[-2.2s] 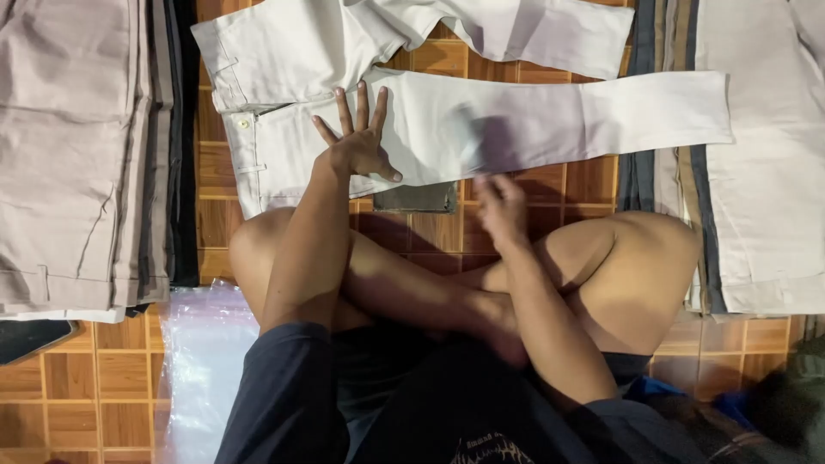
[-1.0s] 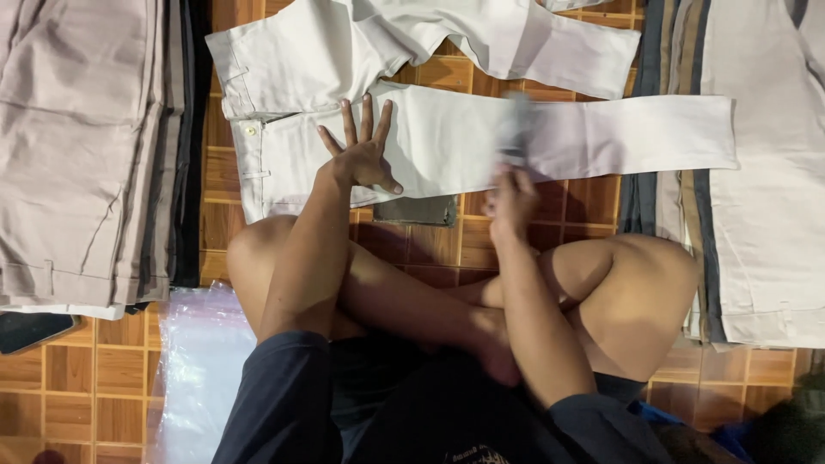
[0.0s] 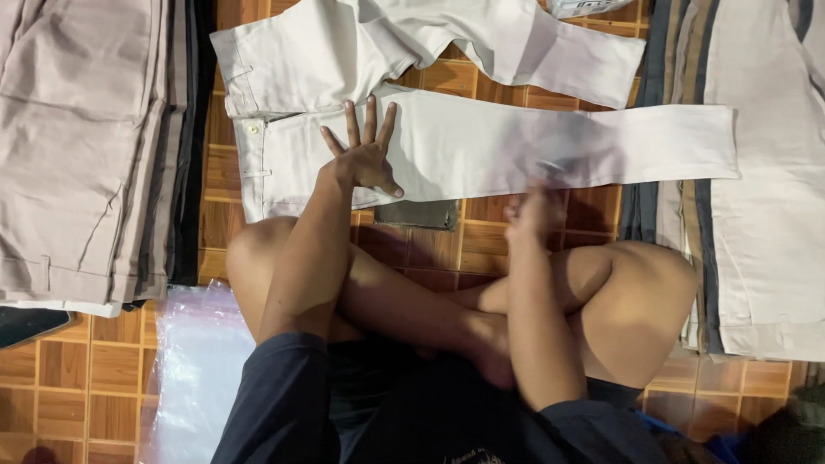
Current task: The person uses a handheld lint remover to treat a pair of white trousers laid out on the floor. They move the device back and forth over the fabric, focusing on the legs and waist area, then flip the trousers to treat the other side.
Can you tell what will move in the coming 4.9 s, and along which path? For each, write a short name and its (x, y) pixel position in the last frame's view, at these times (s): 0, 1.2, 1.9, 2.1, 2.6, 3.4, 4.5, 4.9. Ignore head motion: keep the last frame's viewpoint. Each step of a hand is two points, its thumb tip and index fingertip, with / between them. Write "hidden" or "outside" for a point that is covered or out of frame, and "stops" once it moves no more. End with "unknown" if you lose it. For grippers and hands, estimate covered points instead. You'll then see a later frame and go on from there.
white trousers: (431, 131) (426, 128) (479, 102) (480, 109) (504, 123) (506, 88) (492, 117) (492, 120)
grey lint roller: (550, 157) outside (781, 15) (605, 74) (572, 183) (461, 88) (386, 186) (393, 152)
left hand: (404, 197)/(391, 105) (354, 73)/(332, 64) (336, 42)/(305, 7) (354, 90)/(330, 82) (354, 96)/(340, 91) (344, 86)/(350, 86) (369, 92)/(358, 104) (372, 111)/(356, 110)
right hand: (537, 183)/(536, 184) (558, 42)/(555, 29) (742, 46)/(756, 33) (578, 117)/(570, 137) (615, 207)/(595, 217) (481, 129)/(475, 129) (414, 190)/(409, 188) (417, 171)/(423, 172)

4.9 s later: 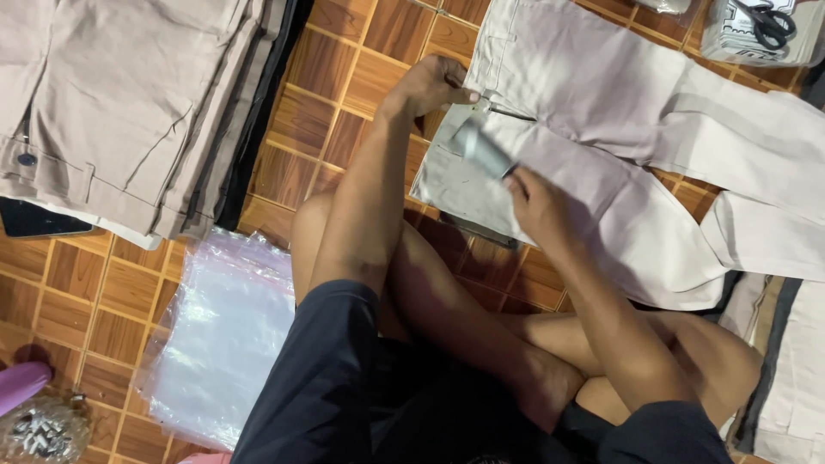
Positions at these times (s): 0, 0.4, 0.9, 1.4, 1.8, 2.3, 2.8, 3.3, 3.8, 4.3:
white trousers: (612, 155) (610, 158) (614, 157) (613, 158) (610, 156) (613, 157) (616, 158) (616, 158) (614, 161) (628, 150)
grey lint roller: (487, 153) (486, 151) (497, 125) (495, 124) (447, 190) (454, 179) (444, 210) (453, 205) (475, 215) (579, 144)
left hand: (480, 101)/(462, 94) (483, 91)/(456, 97) (477, 89)/(464, 92) (474, 88)/(460, 91) (479, 88)/(465, 90) (480, 87)/(464, 88) (480, 87)/(465, 89) (483, 88)/(461, 93) (478, 87)/(459, 91) (518, 84)/(536, 71)
right hand: (510, 183)/(511, 183) (503, 181)/(510, 190) (520, 164)/(518, 172) (513, 164)/(514, 166) (479, 207)/(473, 202) (486, 205)/(485, 211) (476, 222)/(470, 220) (490, 222)/(480, 216) (509, 226)/(500, 219) (605, 179)/(603, 178)

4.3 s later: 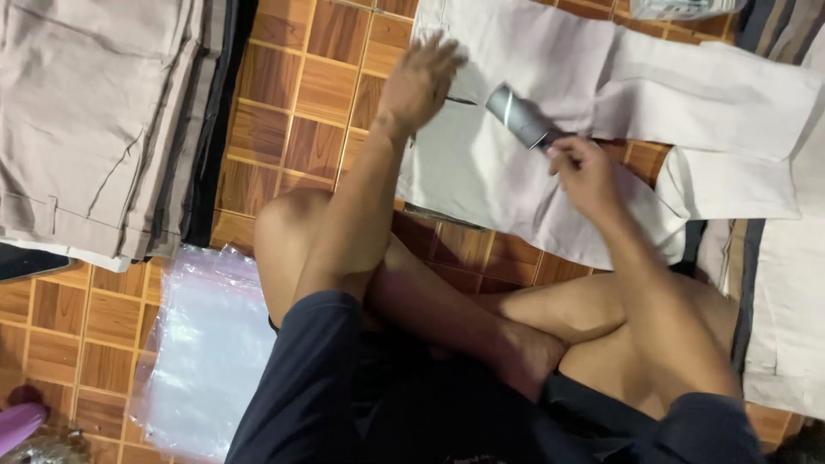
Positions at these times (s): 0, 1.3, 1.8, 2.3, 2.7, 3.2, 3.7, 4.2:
white trousers: (567, 119) (566, 132) (564, 134) (568, 133) (569, 135) (578, 127) (567, 139) (555, 138)
grey lint roller: (523, 121) (470, 223) (497, 202) (531, 174) (529, 157) (554, 146) (522, 201) (483, 237)
left hand: (452, 71)/(469, 57) (465, 95)/(468, 59) (464, 95)/(466, 60) (466, 97)/(466, 60) (465, 96)/(466, 59) (465, 96)/(466, 60) (467, 110)/(466, 64) (449, 115)/(491, 66)
right hand: (552, 150)/(551, 150) (504, 226)/(510, 230) (530, 210)/(530, 215) (557, 202)/(557, 209) (556, 187)/(558, 201) (584, 176)/(583, 188) (556, 214)/(551, 220) (518, 239)/(519, 248)

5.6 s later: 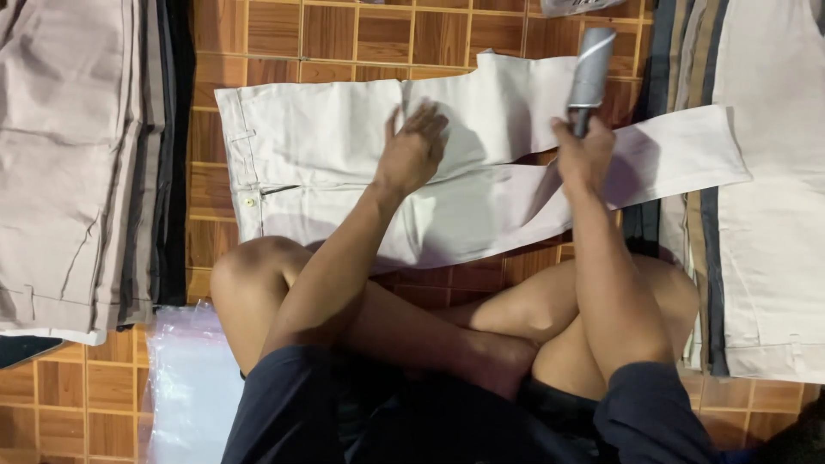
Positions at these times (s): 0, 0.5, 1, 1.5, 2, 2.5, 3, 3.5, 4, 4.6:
white trousers: (464, 168) (448, 177) (437, 173) (440, 162) (452, 170) (449, 177) stops
grey lint roller: (589, 77) (562, 82) (642, 68) (497, 77) (584, 83) (526, 90) (456, 121) (461, 143) (516, 100) (565, 83)
left hand: (445, 140)/(449, 122) (452, 106)/(462, 106) (397, 103)/(391, 90) (445, 101)/(442, 60) (443, 152)/(435, 104) (448, 150)/(410, 100) (438, 132)/(403, 96) (449, 149)/(405, 97) (439, 138)/(403, 98) (439, 138)/(402, 99)
right hand: (554, 118)/(566, 121) (540, 118)/(565, 125) (614, 104)/(633, 104) (512, 121)/(507, 114) (573, 117)/(564, 121) (530, 119)/(529, 130) (481, 147)/(476, 155) (480, 167)/(480, 170) (521, 140)/(524, 137) (553, 122)/(558, 119)

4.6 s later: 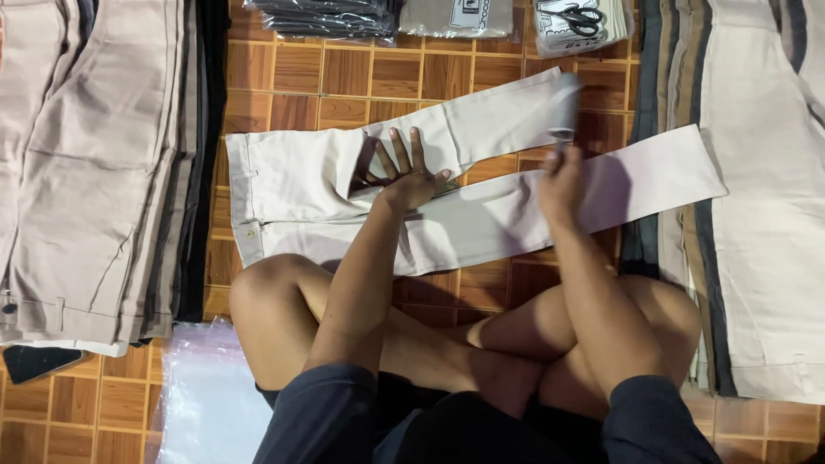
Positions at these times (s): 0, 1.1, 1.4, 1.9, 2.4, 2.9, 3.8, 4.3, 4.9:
white trousers: (451, 204) (450, 202) (450, 207) (445, 206) (447, 201) (508, 152) (442, 164) stops
grey lint roller: (563, 116) (569, 107) (472, 169) (459, 172) (570, 104) (756, 87) (489, 123) (582, 120) (582, 125)
left hand: (447, 166)/(414, 131) (447, 166)/(415, 131) (447, 168)/(413, 131) (443, 169)/(413, 131) (448, 168)/(415, 132) (486, 136)/(487, 97) (419, 187)/(377, 128) (415, 196)/(376, 132) (412, 204)/(378, 130)
right hand: (554, 151)/(558, 149) (568, 137)/(559, 144) (496, 187)/(495, 194) (487, 191)/(486, 195) (559, 131)/(575, 134) (719, 96)/(753, 95) (505, 160)/(504, 161) (581, 147)/(571, 155) (574, 158)/(565, 163)

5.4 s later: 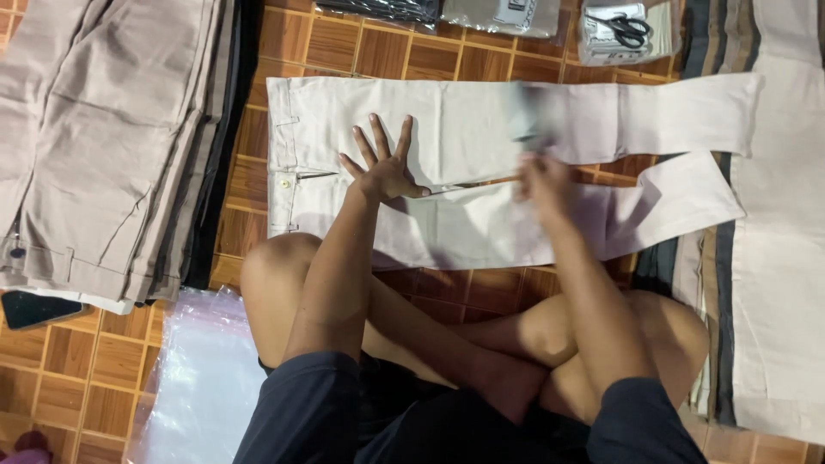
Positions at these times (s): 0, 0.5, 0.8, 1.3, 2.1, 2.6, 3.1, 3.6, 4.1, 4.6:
white trousers: (470, 161) (483, 146) (470, 160) (440, 165) (463, 160) (489, 159) (493, 156) (473, 161) stops
grey lint roller: (526, 122) (440, 134) (565, 116) (454, 114) (565, 143) (464, 174) (461, 156) (601, 134) (620, 115) (506, 120)
left hand: (431, 199)/(409, 118) (432, 196)/(406, 116) (430, 197)/(406, 118) (429, 196)/(403, 118) (426, 196)/(403, 118) (426, 195)/(403, 118) (429, 196)/(405, 118) (428, 194)/(405, 118) (435, 192)/(407, 116) (425, 148)/(420, 128)
right hand: (525, 158)/(523, 162) (455, 168)/(450, 175) (561, 147)/(558, 151) (464, 149)/(456, 154) (561, 170)/(555, 180) (482, 202)/(479, 208) (481, 190)/(478, 194) (586, 153)/(582, 159) (613, 143)/(604, 149) (522, 149)/(518, 155)

